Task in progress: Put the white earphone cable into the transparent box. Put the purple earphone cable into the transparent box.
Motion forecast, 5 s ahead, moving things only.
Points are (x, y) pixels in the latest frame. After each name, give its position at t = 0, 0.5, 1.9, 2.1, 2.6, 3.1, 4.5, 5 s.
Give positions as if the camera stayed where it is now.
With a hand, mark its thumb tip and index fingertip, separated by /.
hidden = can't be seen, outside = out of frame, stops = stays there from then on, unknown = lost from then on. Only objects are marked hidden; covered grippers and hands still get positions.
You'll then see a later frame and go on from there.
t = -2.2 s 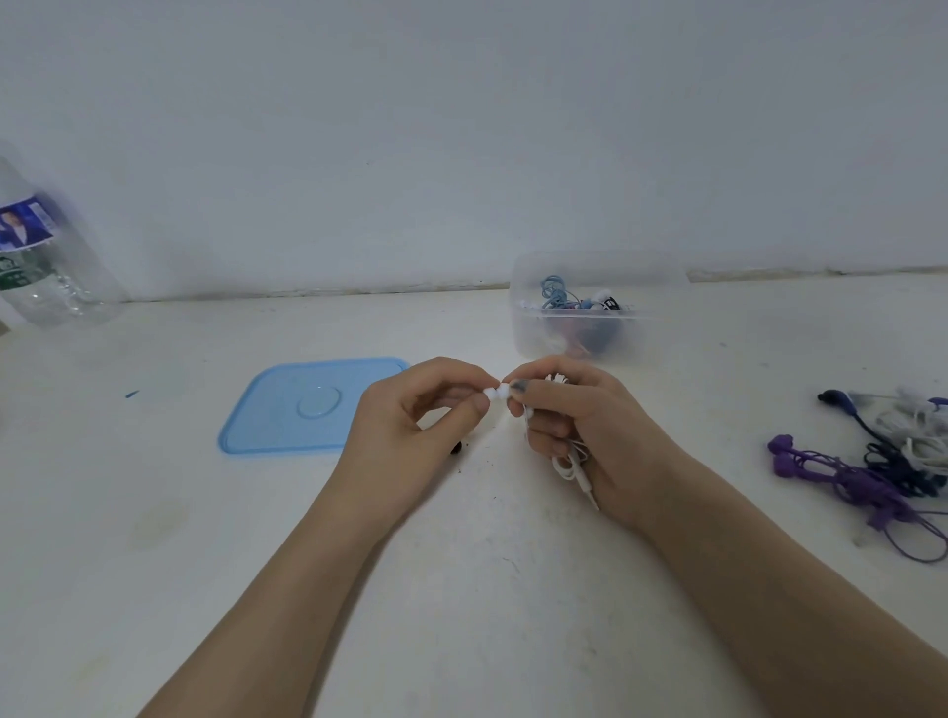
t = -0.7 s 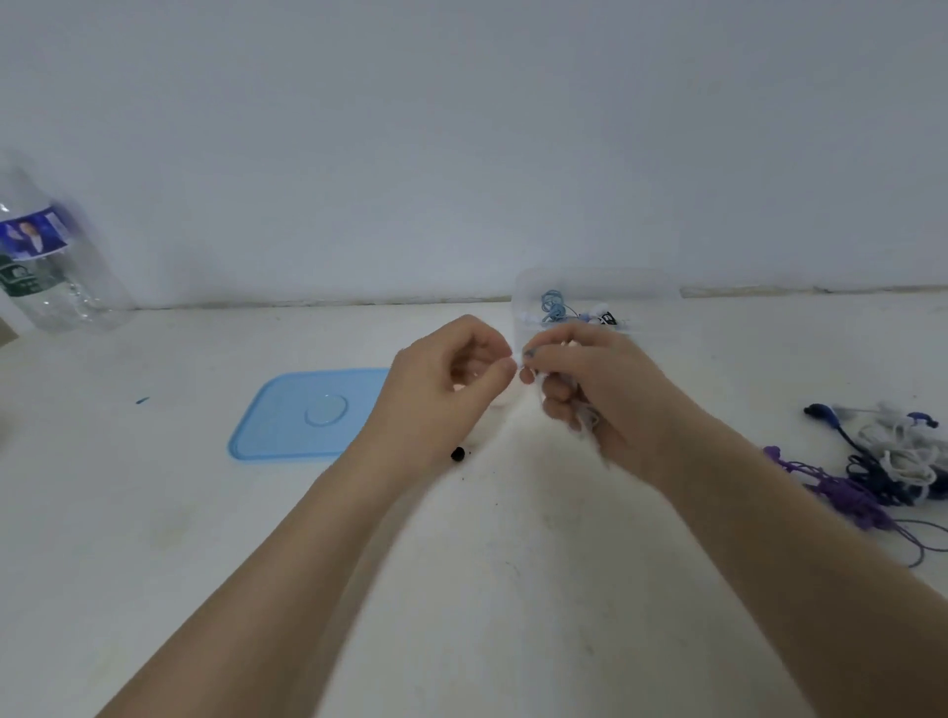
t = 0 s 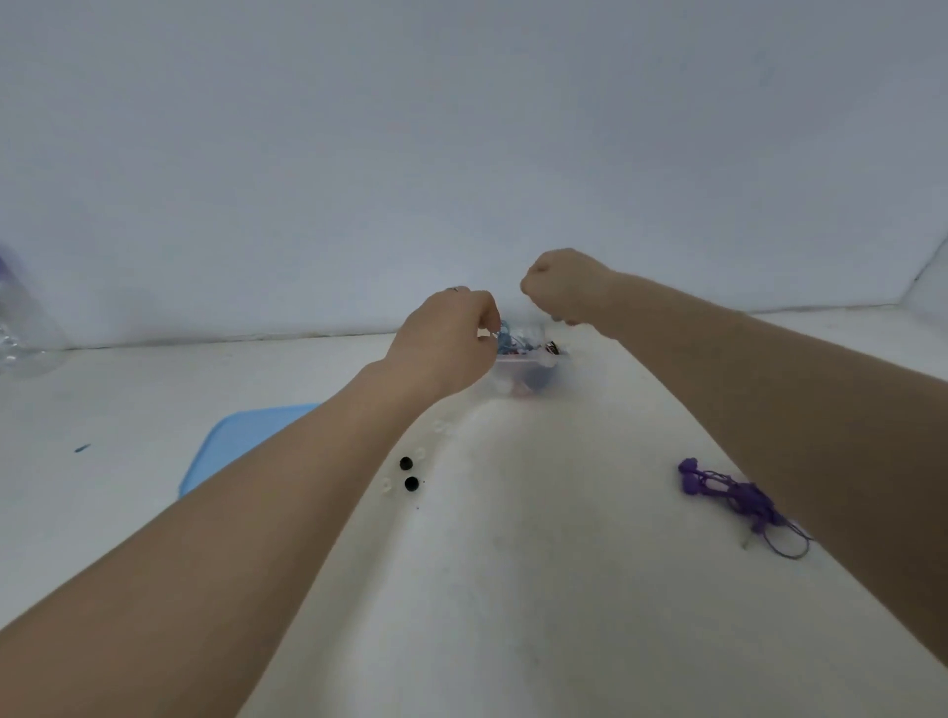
purple earphone cable: (747, 500) (747, 500) (569, 468) (540, 462) (541, 465) (532, 462) (525, 468) (527, 472)
left hand: (479, 334)/(493, 324) (544, 378)/(517, 363) (414, 455)/(428, 448) (428, 464)/(434, 461) (464, 442)/(461, 444) (467, 437)/(476, 435) (477, 450)/(474, 445) (478, 445)/(482, 439)
right hand: (536, 281)/(532, 288) (666, 435)/(659, 430) (530, 454)/(516, 442) (504, 433)/(491, 425) (502, 426)/(491, 426) (498, 424)/(486, 424) (490, 430)/(488, 427) (489, 430)/(494, 433)

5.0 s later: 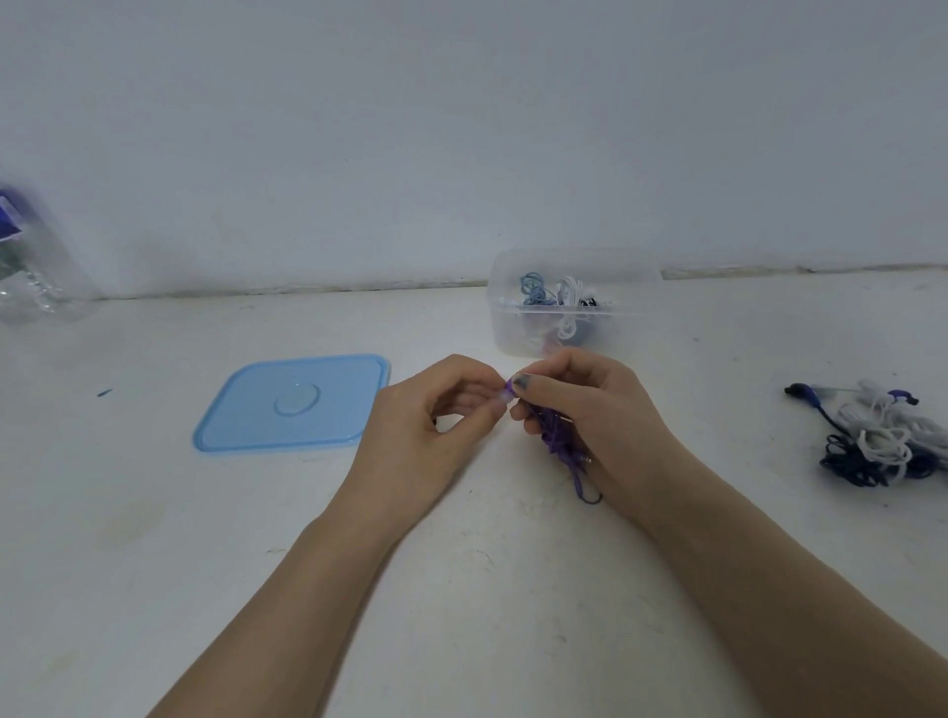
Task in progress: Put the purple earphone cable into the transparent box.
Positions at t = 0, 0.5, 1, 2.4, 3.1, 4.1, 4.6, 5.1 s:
left hand: (503, 400)/(508, 393) (496, 390)/(507, 385) (501, 397)/(508, 384) (497, 394)/(495, 391) (500, 396)/(499, 394) (499, 391)/(497, 389) (500, 382)/(489, 385) (494, 380)/(496, 380)
right hand: (516, 383)/(521, 387) (510, 383)/(512, 391) (509, 384)/(511, 394) (509, 380)/(512, 384) (509, 386)/(511, 393) (512, 382)/(509, 390) (508, 378)/(504, 388) (501, 377)/(491, 377)

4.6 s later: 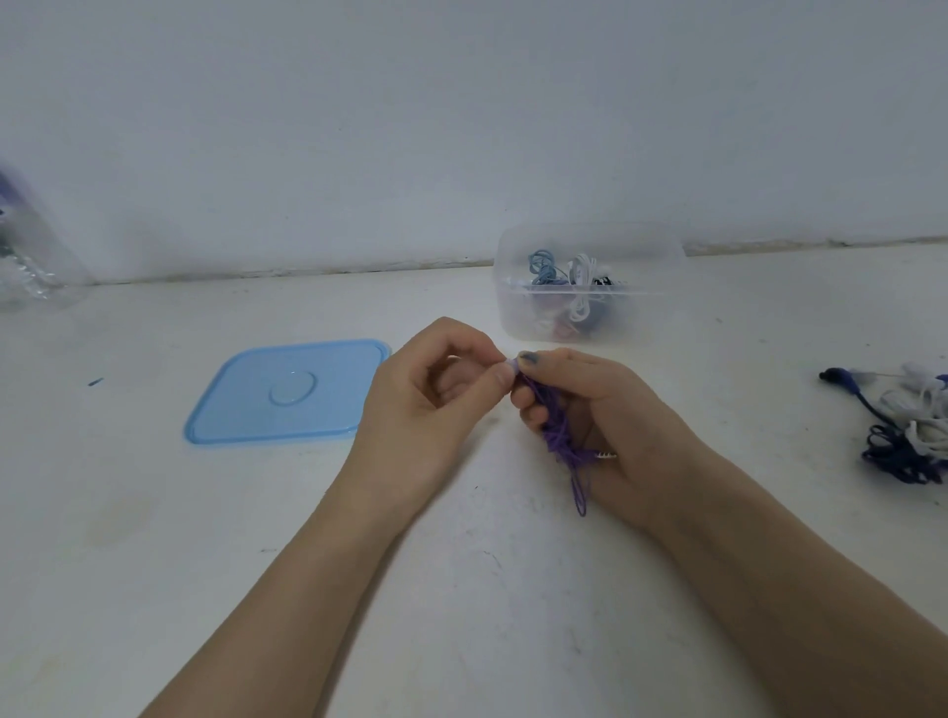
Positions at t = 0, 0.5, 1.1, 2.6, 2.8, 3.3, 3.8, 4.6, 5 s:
purple earphone cable: (560, 432) (557, 438) (557, 436) (579, 419) (576, 401) (573, 407) (567, 420) (578, 410) (581, 413)
left hand: (507, 369)/(495, 373) (501, 368)/(503, 368) (504, 364)/(503, 367) (492, 406)/(493, 405) (492, 391)/(496, 390) (504, 389)/(506, 382) (506, 390)/(505, 383) (513, 385)/(522, 375) (516, 392)/(517, 382)
right hand: (516, 365)/(512, 375) (509, 365)/(497, 364) (509, 362)/(498, 362) (528, 366)/(537, 360) (554, 345)/(537, 342) (531, 363)/(523, 355) (514, 373)/(521, 369) (526, 370)/(529, 382) (525, 384)/(528, 393)

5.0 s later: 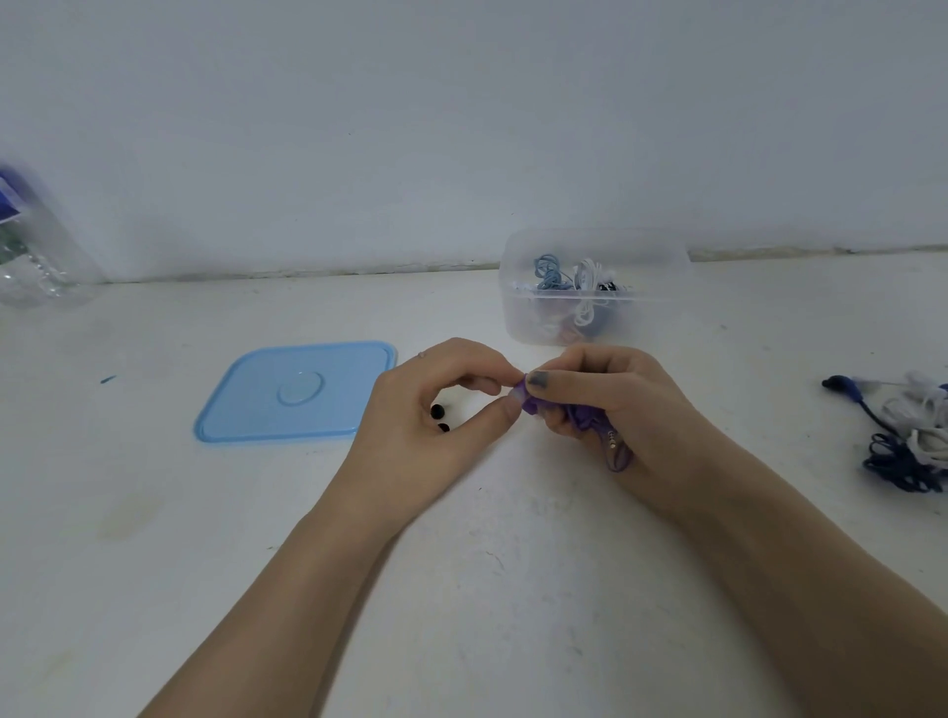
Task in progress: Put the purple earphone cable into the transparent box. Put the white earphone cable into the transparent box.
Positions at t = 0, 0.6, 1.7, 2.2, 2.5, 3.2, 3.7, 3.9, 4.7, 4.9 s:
purple earphone cable: (585, 417) (583, 421) (568, 428) (567, 428) (574, 420) (615, 273) (627, 288) stops
white earphone cable: (924, 435) (924, 435) (924, 435) (924, 435) (924, 435) (924, 435) (924, 435) (924, 435) (772, 421) (689, 370)
dark blue earphone cable: (899, 466) (899, 466) (899, 466) (899, 466) (899, 466) (899, 466) (899, 466) (899, 466) (746, 481) (750, 473)
grey-white bundled earphone cable: hidden hidden hidden hidden hidden hidden outside outside (826, 482) (832, 484)
left hand: (521, 396)/(522, 387) (514, 400)/(512, 394) (484, 352)/(497, 381) (505, 368)/(504, 375) (514, 362)/(512, 374) (564, 231)/(572, 246) (658, 329)/(651, 337) (693, 413)/(686, 414) (704, 448)/(677, 348) (692, 426)/(701, 375)
right hand: (530, 388)/(532, 397) (530, 390)/(536, 399) (512, 372)/(497, 374) (514, 373)/(509, 377) (525, 365)/(510, 364) (628, 218)/(595, 212) (831, 347)/(836, 341) (870, 451)/(882, 426) (762, 401)/(776, 383) (730, 361)/(732, 349)

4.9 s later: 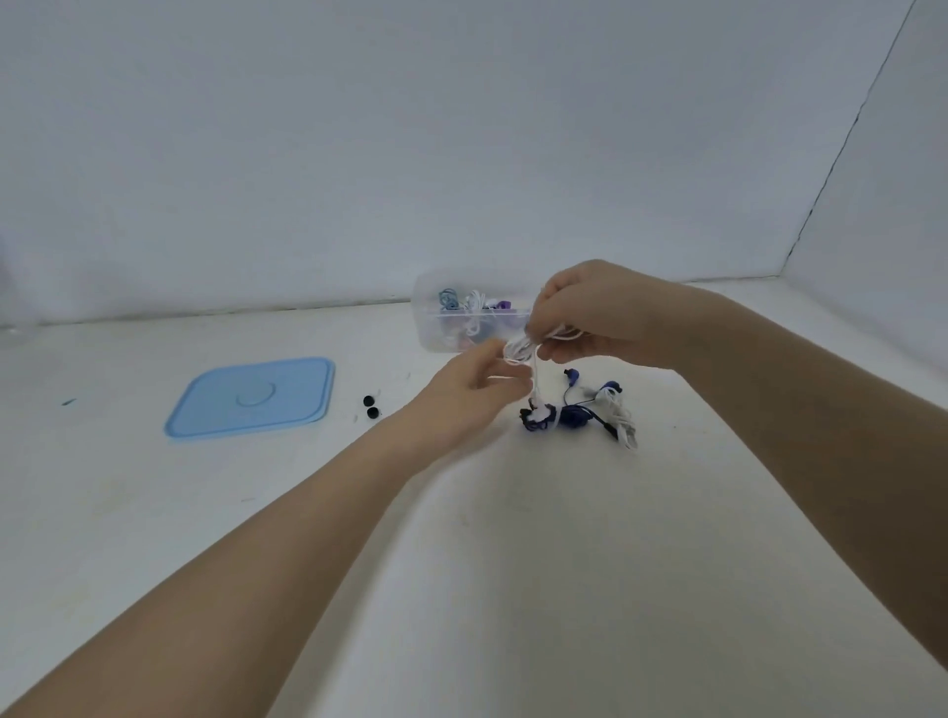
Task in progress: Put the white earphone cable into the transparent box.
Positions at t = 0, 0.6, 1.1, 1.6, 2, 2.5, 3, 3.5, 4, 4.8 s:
white earphone cable: (524, 349) (480, 349) (445, 403) (451, 400) stops
left hand: (526, 381)/(533, 353) (424, 344)/(434, 364) (381, 359)/(386, 358) (386, 343)/(400, 346) (386, 346)/(395, 338) (393, 375)/(407, 366) (385, 364)/(399, 357) (392, 365)/(404, 349) (398, 365)/(399, 355) (400, 363)/(400, 353)
right hand: (537, 337)/(536, 330) (456, 317)/(460, 310) (408, 369)/(400, 371) (412, 364)/(404, 349) (415, 361)/(405, 352) (424, 344)/(422, 340) (421, 351)/(421, 339) (421, 344)/(416, 347) (415, 351)/(412, 348) (418, 352)/(418, 349)

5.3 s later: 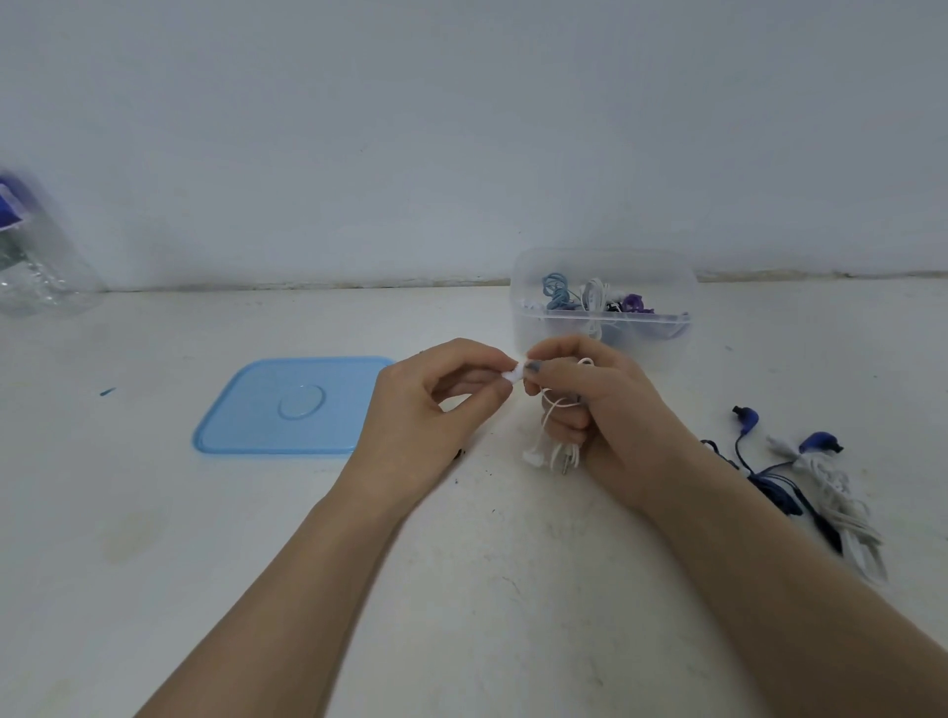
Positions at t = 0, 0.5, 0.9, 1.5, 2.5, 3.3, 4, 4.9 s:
left hand: (503, 384)/(509, 371) (511, 396)/(514, 379) (547, 426)/(528, 406) (502, 391)/(506, 384) (493, 397)/(508, 388) (497, 385)/(504, 376) (498, 375)/(514, 367) (500, 383)/(509, 377)
right hand: (526, 374)/(529, 362) (532, 382)/(541, 377) (541, 359)/(538, 332) (544, 360)/(540, 340) (539, 377)/(513, 360) (524, 373)/(522, 366) (525, 373)/(531, 364) (527, 383)/(533, 381)

